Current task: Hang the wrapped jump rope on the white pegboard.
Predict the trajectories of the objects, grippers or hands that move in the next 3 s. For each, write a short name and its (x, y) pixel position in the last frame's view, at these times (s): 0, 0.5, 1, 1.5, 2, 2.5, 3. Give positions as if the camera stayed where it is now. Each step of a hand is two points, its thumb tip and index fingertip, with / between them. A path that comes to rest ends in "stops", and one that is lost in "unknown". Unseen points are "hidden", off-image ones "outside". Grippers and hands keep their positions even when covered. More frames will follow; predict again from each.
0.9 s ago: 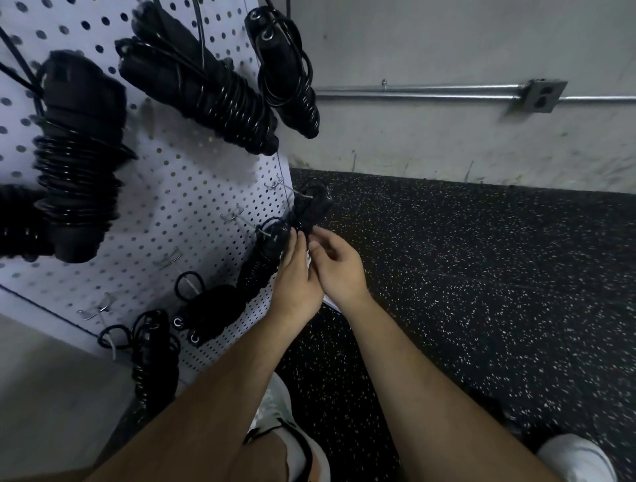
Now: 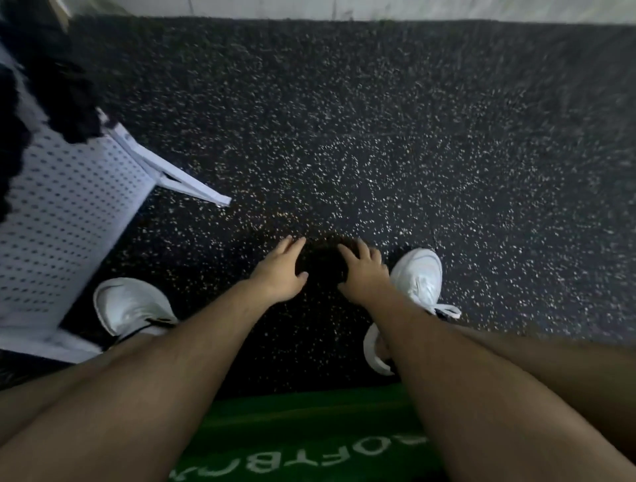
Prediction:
wrapped black jump rope: (322, 261) (337, 248) (241, 206) outside outside outside outside
left hand: (307, 271)/(302, 235) (323, 277)/(316, 245) (257, 212)/(244, 204) (79, 233)/(73, 183) outside outside outside
right hand: (341, 286)/(341, 245) (329, 271)/(345, 247) (252, 221)/(271, 179) (43, 171)/(96, 139) outside/(19, 99) outside/(13, 99) (5, 189)/(45, 141)

